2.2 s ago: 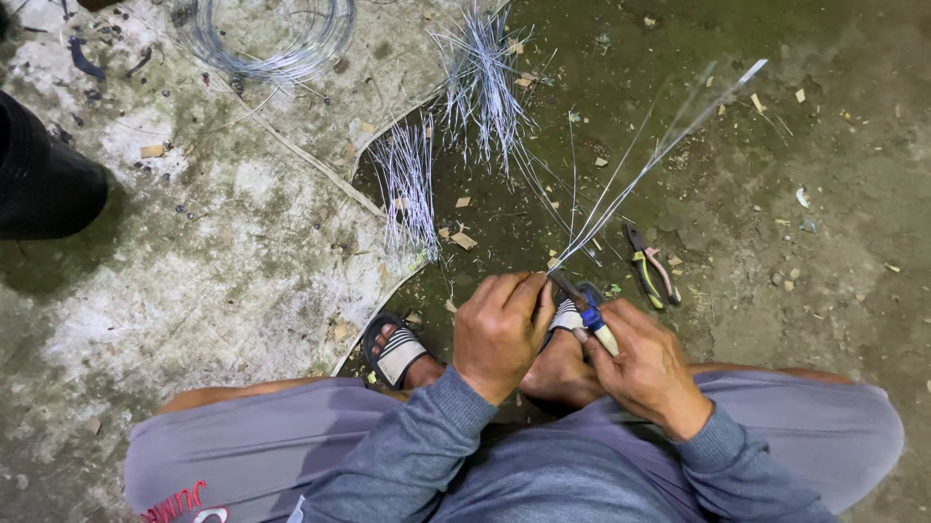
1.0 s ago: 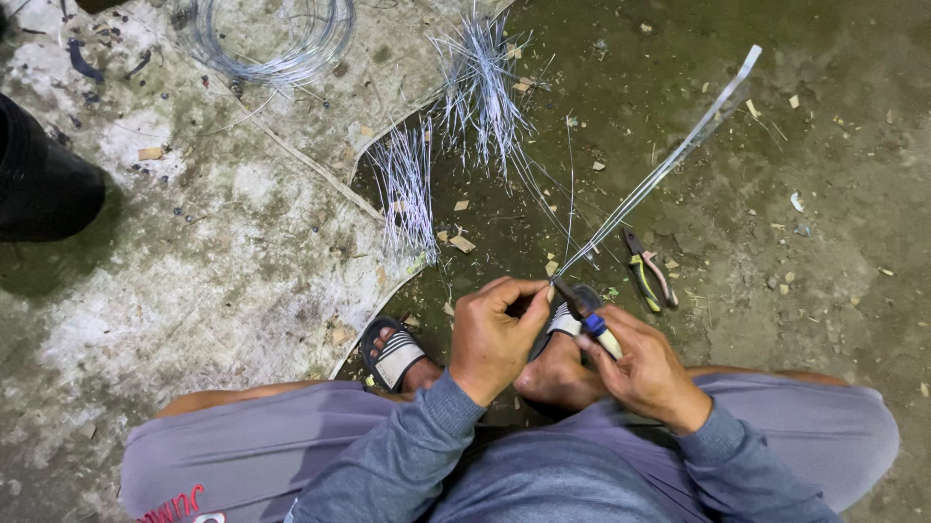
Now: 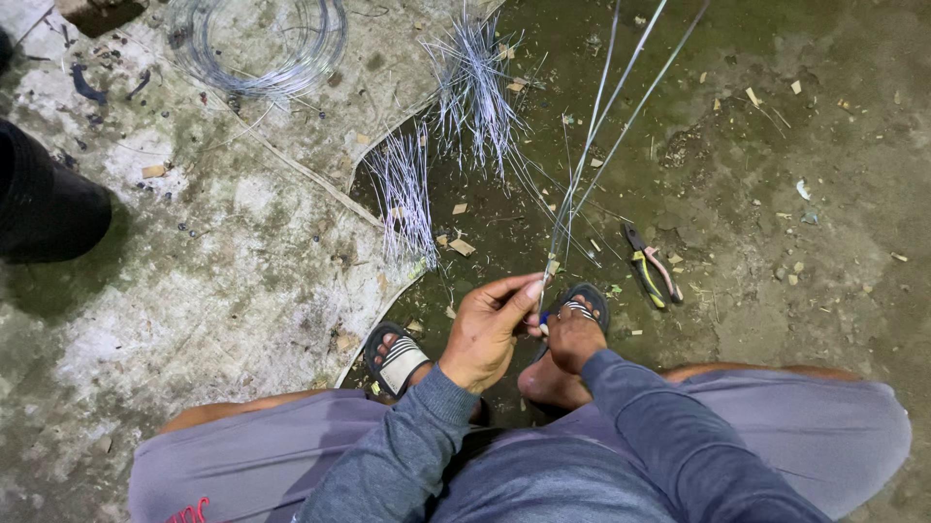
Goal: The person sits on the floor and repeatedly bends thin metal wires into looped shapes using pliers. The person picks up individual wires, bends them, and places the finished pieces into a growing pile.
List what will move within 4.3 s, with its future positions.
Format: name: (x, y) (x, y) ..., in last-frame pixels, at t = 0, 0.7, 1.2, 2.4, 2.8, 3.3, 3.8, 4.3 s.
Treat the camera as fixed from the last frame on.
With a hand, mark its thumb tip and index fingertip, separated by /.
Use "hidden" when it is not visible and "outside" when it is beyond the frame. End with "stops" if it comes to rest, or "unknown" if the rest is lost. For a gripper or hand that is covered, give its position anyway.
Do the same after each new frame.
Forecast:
blue and white handled pliers: (545, 320) (556, 347) stops
bunch of thin metal wires: (594, 153) (593, 200) (558, 227) hidden hidden hidden hidden hidden
bunch of thin metal wires: (551, 212) (551, 212) (551, 212) (551, 212) (551, 212) (551, 212) (530, 202) (532, 218)
left hand: (534, 292)/(545, 281) (552, 305)/(561, 308) (548, 321)/(552, 330) (436, 315)/(429, 321) (452, 330)/(443, 315) (388, 300)/(381, 299) (437, 289)/(443, 276) (443, 306)/(446, 303)
right hand: (548, 338)/(555, 322) (564, 291)/(557, 292) (546, 304)/(544, 311) (607, 258)/(609, 258) (602, 302)/(603, 297) (597, 289)/(599, 291) (598, 300)/(604, 299) (595, 334)/(588, 329)

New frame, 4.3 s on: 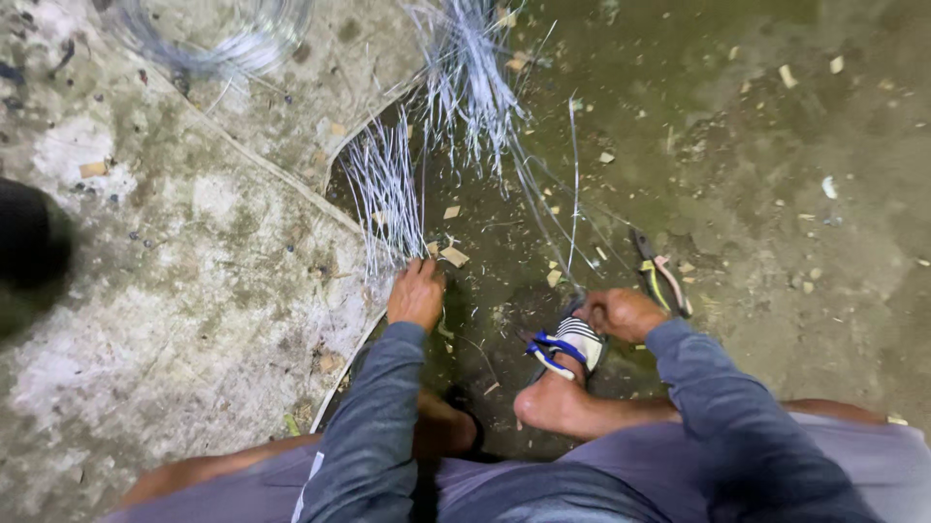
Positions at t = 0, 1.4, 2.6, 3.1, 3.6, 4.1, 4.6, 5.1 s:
bunch of thin metal wires: (548, 232) outside (638, 396) (676, 444) outside (612, 356) (603, 326) (508, 346)
left hand: (435, 289)/(438, 285) (561, 344)/(571, 312) (505, 274)/(508, 250) (526, 279)/(537, 263) (588, 312)/(601, 308) (553, 297)/(578, 309) (555, 297)/(586, 303) (511, 261)/(548, 260)
right hand: (596, 317)/(588, 311) (579, 330)/(577, 314) (578, 335)/(575, 324) (592, 291)/(578, 289) (638, 258)/(626, 257) (704, 98)/(703, 110) (728, 60)/(728, 77) (528, 417)/(530, 374)

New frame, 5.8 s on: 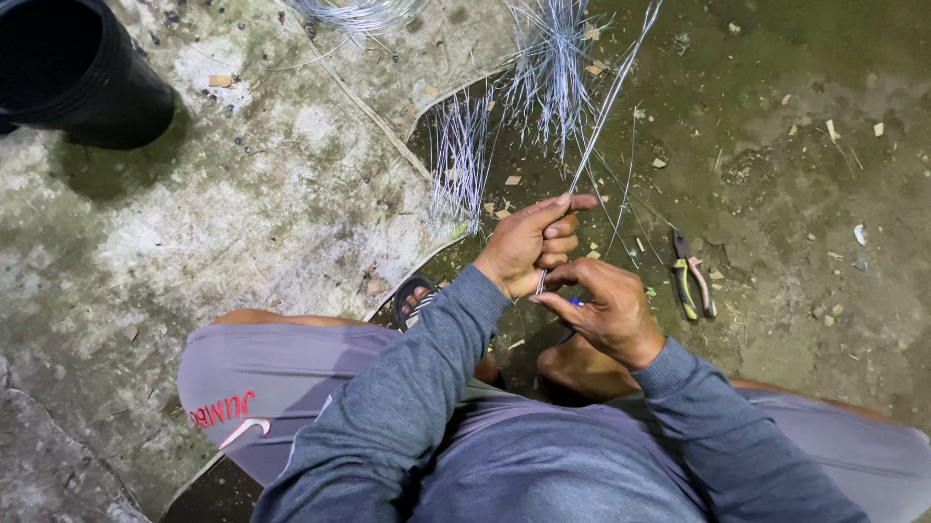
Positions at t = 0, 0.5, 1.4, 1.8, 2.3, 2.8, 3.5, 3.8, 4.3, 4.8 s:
bunch of thin metal wires: (592, 145) (666, 132) (670, 198) (636, 222) (645, 228) (647, 225) (640, 230) (624, 251) (651, 264) (643, 266)
left hand: (561, 198)/(593, 205) (570, 222)/(584, 241) (597, 238)/(600, 203) (628, 235)/(634, 210) (634, 245)/(638, 227) (636, 236)/(635, 227) (623, 236)/(626, 231) (623, 234)/(621, 223) (635, 267)/(641, 264) (635, 275)/(636, 264)
right hand: (538, 302)/(553, 280) (705, 187)/(697, 160) (680, 192)/(674, 193) (646, 221)/(641, 229) (663, 228)/(651, 231) (695, 222)/(695, 218) (673, 246)/(674, 232) (624, 290)/(621, 276) (654, 243)/(639, 244) (673, 275)/(665, 261)

